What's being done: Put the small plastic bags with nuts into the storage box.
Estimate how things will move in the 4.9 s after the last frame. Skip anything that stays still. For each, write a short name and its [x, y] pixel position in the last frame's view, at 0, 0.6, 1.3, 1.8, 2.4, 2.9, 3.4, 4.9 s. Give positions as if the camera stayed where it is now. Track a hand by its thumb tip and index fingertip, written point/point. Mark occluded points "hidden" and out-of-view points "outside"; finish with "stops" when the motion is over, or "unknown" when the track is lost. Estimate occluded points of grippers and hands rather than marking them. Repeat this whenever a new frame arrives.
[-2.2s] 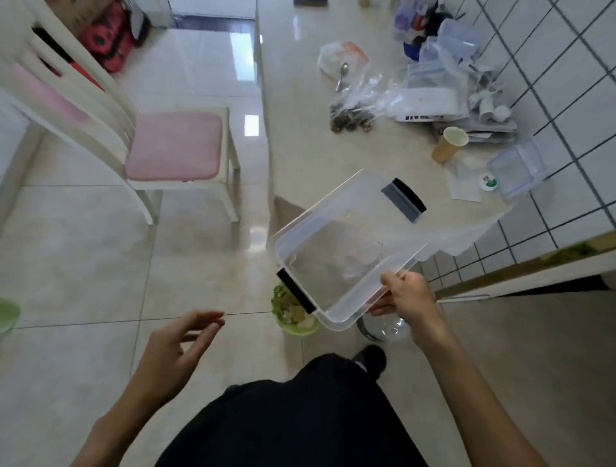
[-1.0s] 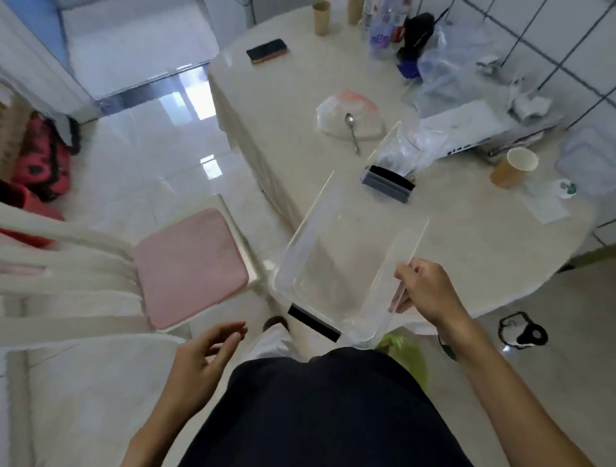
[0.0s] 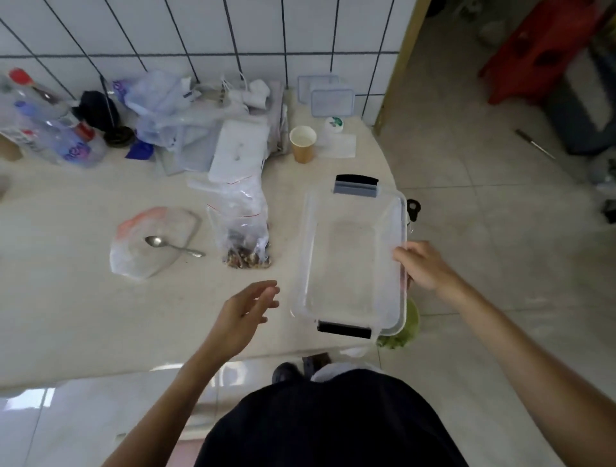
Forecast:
clear plastic storage box with black latches: [350, 260] [339, 222] stops
small zip bag of nuts: [244, 246] [244, 246] [244, 246] [242, 248] [237, 255] [236, 253] [232, 258] [224, 256]
left hand: [272, 290]/[278, 284] [301, 235]/[298, 230] [239, 221]/[228, 201] [216, 230]/[221, 216] [205, 240]/[199, 238] [202, 228]/[203, 230] [208, 233]/[211, 234] [204, 229]/[206, 234]
right hand: [395, 255]/[402, 269] [369, 212]/[377, 221] [255, 221]/[258, 200] [243, 236]/[243, 224] [257, 240]/[264, 240] [256, 239]/[267, 236] [209, 232]/[221, 235] [214, 229]/[217, 234]

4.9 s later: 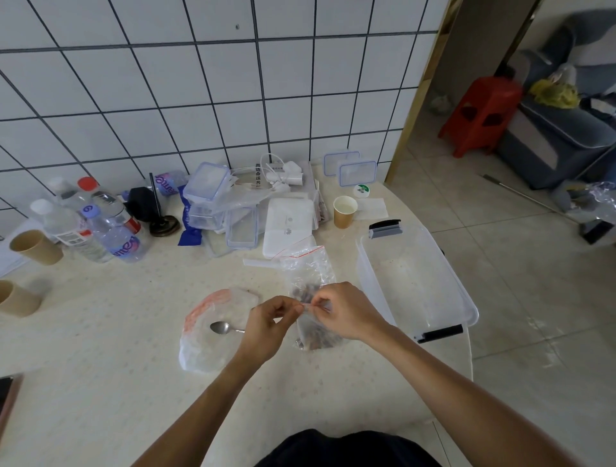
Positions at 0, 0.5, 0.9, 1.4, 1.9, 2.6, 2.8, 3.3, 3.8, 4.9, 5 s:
small zip bag of nuts: [308, 274] [308, 274] [308, 274] [308, 286] [308, 290] [307, 302] [308, 302] [304, 304] [308, 301] [313, 299] [313, 299]
left hand: [298, 308]/[300, 312] [281, 311]/[283, 318] [276, 304]/[281, 306] [283, 279]/[277, 281] [291, 266]/[290, 272] [294, 281]/[296, 279] [296, 282]/[297, 280] [294, 280]/[297, 281] [287, 279]/[288, 282] [259, 261]/[267, 268] [268, 264]/[271, 272]
right hand: [311, 306]/[313, 310] [351, 307]/[355, 312] [346, 308]/[351, 300] [314, 266]/[326, 246] [334, 266]/[335, 265] [304, 278]/[305, 281] [299, 279]/[300, 281] [301, 274]/[302, 278] [323, 272]/[325, 277] [317, 227]/[325, 242] [309, 233]/[316, 238]

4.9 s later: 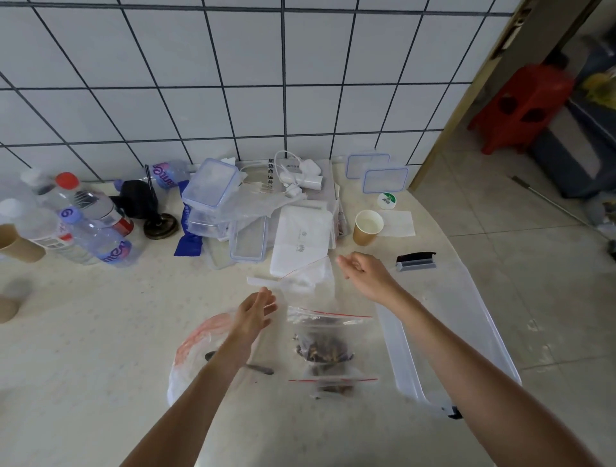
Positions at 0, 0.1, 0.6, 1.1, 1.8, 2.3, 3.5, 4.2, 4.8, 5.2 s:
small zip bag of nuts: [333, 384] [333, 384] [333, 384] [333, 384] [333, 384] [333, 384] [333, 384] [333, 384] [332, 384] [343, 364]
small zip bag of nuts: [324, 340] [324, 340] [324, 340] [324, 340] [324, 340] [324, 340] [324, 340] [326, 350] [329, 361] [342, 356]
small clear zip bag, nearly empty: [310, 283] [307, 283] [314, 292] [320, 301] [316, 304] [316, 305] [329, 322] [328, 350] [332, 367] [351, 365]
left hand: [266, 288]/[274, 295] [275, 290]/[279, 299] [297, 280]/[298, 287] [306, 280]/[308, 281] [304, 279]/[307, 279] [303, 279]/[305, 286] [314, 308]/[308, 291] [307, 337]/[317, 340] [312, 382]/[310, 378] [318, 319]/[326, 320]
right hand: [338, 257]/[345, 273] [327, 261]/[333, 263] [328, 278]/[331, 280] [326, 287]/[328, 287] [308, 281]/[311, 280] [309, 278]/[311, 281] [351, 302]/[355, 306] [356, 344]/[349, 347] [356, 374]/[360, 380] [388, 329]/[380, 324]

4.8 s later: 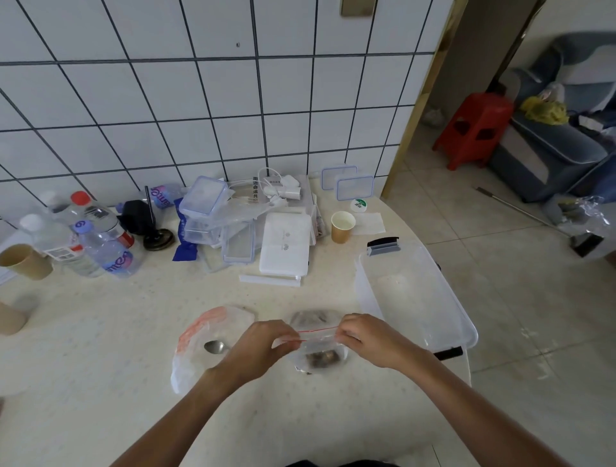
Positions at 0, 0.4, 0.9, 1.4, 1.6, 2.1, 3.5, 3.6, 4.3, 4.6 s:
clear plastic storage box with black latches: [414, 299] [414, 299] [414, 299] [414, 299] [414, 299] [414, 299] outside outside outside outside
small zip bag of nuts: [320, 354] [326, 329] [429, 271] [409, 312] [405, 322] [417, 332] outside outside outside outside
small zip bag of nuts: [316, 335] [324, 323] [422, 264] [402, 307] [397, 314] [400, 312] outside outside outside outside
small clear zip bag, nearly empty: [316, 329] [328, 316] [435, 253] [411, 297] [405, 303] [411, 300] hidden hidden hidden hidden
left hand: [300, 343]/[298, 342] [300, 285]/[306, 283] [400, 215]/[406, 214] [380, 273]/[385, 267] [374, 277]/[379, 275] [393, 272]/[387, 267] [554, 460]/[533, 452] outside outside outside
right hand: [337, 336]/[342, 343] [358, 289]/[352, 287] [468, 214]/[465, 212] [420, 270]/[414, 267] [407, 277]/[402, 276] [420, 270]/[415, 259] outside outside outside outside

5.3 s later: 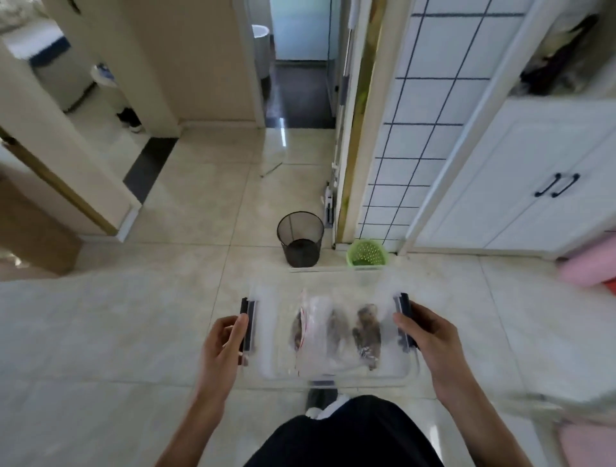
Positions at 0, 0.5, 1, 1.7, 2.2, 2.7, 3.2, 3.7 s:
clear plastic storage box with black latches: [329, 327] [409, 245] [493, 208] outside outside outside outside outside
small zip bag of nuts: [359, 335] [432, 250] [511, 211] outside outside outside outside outside
small zip bag of nuts: [319, 331] [400, 233] [493, 190] outside outside outside outside outside
left hand: [243, 316]/[249, 321] [354, 198]/[353, 210] [470, 150]/[465, 161] outside outside outside outside outside
right hand: [396, 317]/[393, 309] [472, 253]/[475, 246] [546, 233]/[558, 224] outside outside outside outside outside

